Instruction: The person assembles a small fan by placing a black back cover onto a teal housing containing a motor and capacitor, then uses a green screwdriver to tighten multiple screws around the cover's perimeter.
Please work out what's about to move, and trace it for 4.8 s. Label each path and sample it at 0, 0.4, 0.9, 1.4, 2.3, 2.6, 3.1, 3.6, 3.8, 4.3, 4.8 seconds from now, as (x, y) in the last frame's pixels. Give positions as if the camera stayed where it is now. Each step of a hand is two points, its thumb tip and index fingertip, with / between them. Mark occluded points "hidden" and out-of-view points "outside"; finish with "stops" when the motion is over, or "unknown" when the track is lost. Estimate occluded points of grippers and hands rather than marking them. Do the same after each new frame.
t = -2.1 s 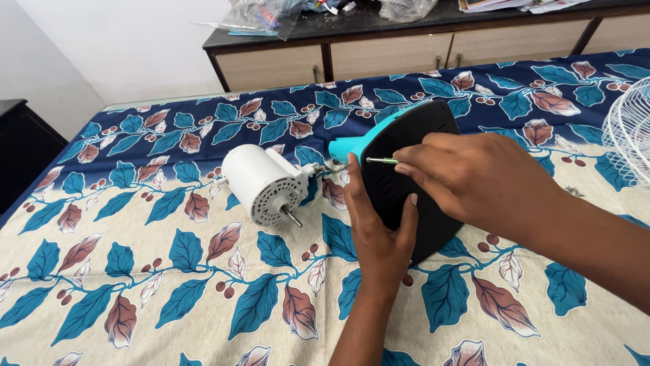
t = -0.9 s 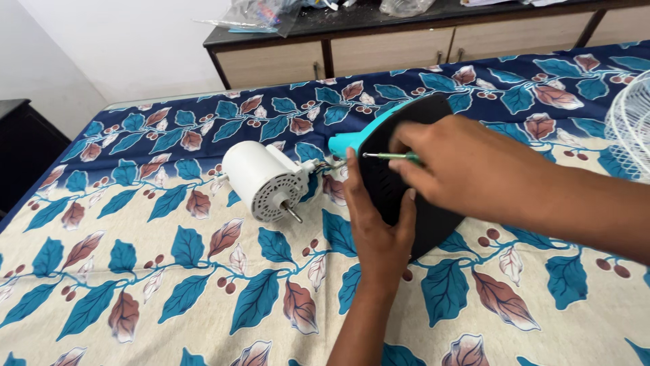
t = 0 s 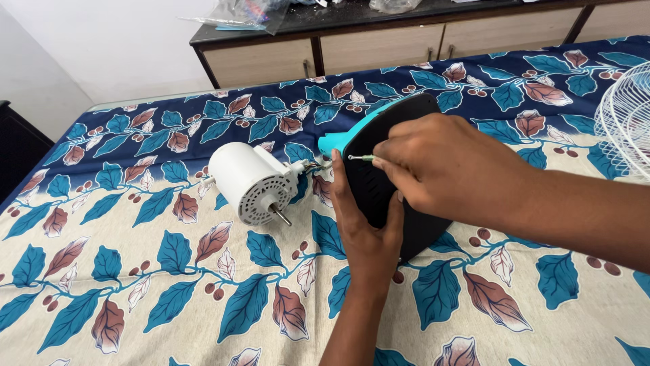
green screwdriver: (368, 158) (371, 159) (371, 159) (371, 161) (396, 155) (379, 157) (372, 159) (375, 156) (371, 157) (366, 158) (372, 160)
right hand: (386, 171)/(377, 160) (375, 161)/(375, 164) (416, 169)/(387, 146) (388, 170)/(382, 168) (401, 173)/(388, 154) (406, 174)/(385, 153) (416, 169)/(386, 155) (418, 170)/(385, 150) (417, 166)/(384, 151) (404, 174)/(375, 149) (374, 160)/(372, 157)

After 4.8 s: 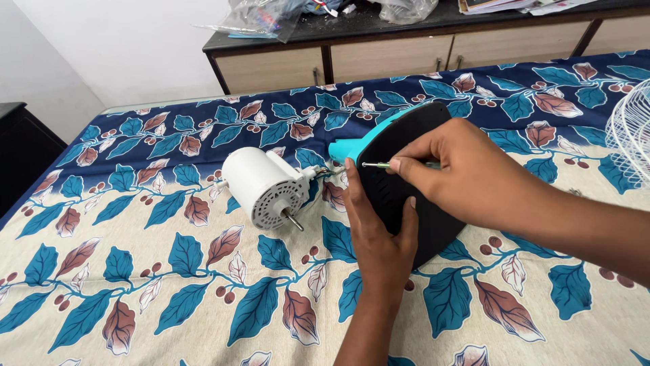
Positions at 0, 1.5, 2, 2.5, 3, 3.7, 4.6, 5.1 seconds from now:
green screwdriver: (385, 165) (385, 164) (379, 165) (402, 161) (411, 163) (430, 147) (426, 151) (387, 163)
teal fan base with black cover: (402, 183) (402, 181) (402, 180) (401, 178) (402, 182) (404, 174) (404, 174) (406, 167)
right hand: (388, 165)/(385, 162) (406, 187)/(400, 163) (420, 184)/(389, 161) (393, 168)/(395, 165) (396, 168)/(404, 159) (414, 153)/(413, 142) (420, 156)/(414, 141) (400, 182)/(405, 162)

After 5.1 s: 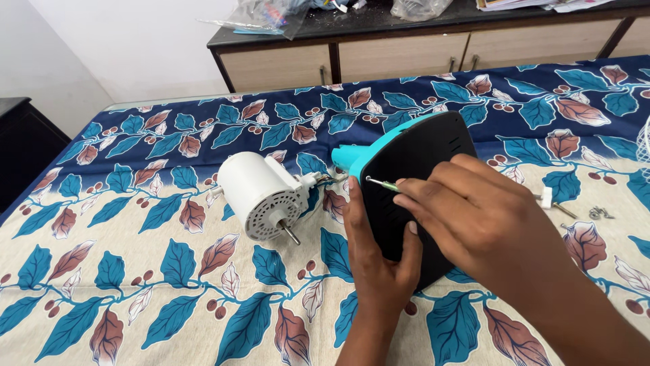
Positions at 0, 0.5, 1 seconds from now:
green screwdriver: (391, 187) (392, 184) (430, 194)
right hand: (404, 209)/(411, 187) (407, 200)/(409, 184) (415, 189)/(410, 188)

